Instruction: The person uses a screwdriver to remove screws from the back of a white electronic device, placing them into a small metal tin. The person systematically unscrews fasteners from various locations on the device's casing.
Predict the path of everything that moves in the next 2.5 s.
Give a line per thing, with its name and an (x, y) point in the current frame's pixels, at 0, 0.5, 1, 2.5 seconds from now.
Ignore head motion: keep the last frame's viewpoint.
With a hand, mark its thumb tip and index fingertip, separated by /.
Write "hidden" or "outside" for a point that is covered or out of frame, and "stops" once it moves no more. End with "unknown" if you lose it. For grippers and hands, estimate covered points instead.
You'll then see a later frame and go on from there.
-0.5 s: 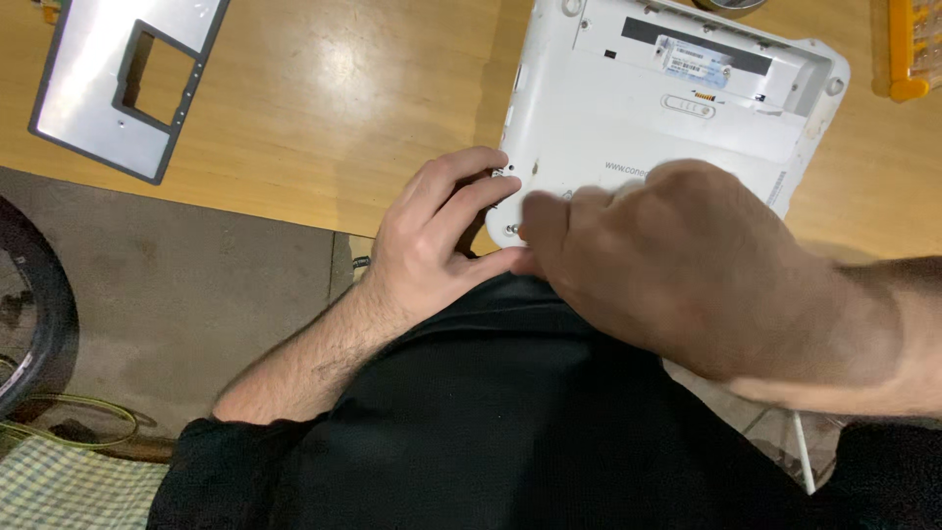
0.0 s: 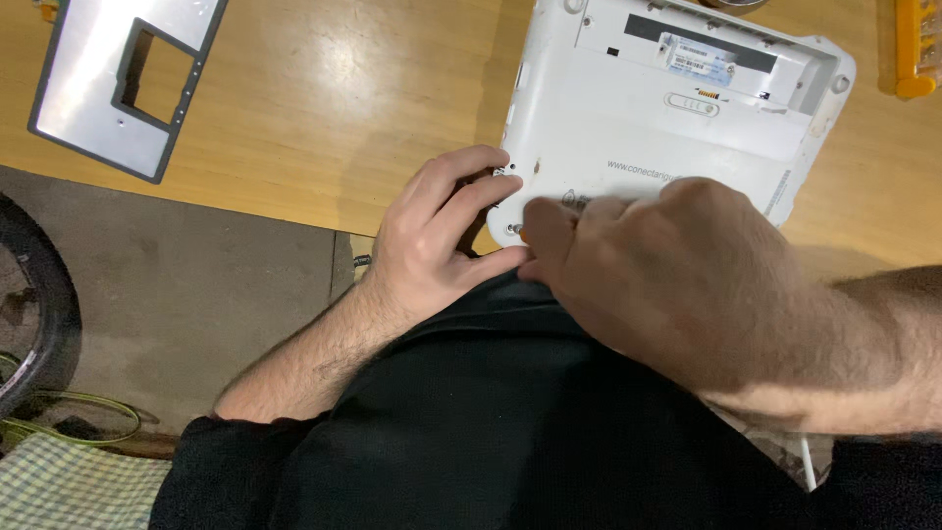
left hand: (536, 236)/(511, 179) (541, 257)/(512, 181) (541, 255)/(512, 179) (535, 230)/(512, 181)
right hand: (518, 262)/(594, 236) (528, 243)/(593, 237) (515, 251)/(608, 231) (573, 212)/(564, 241)

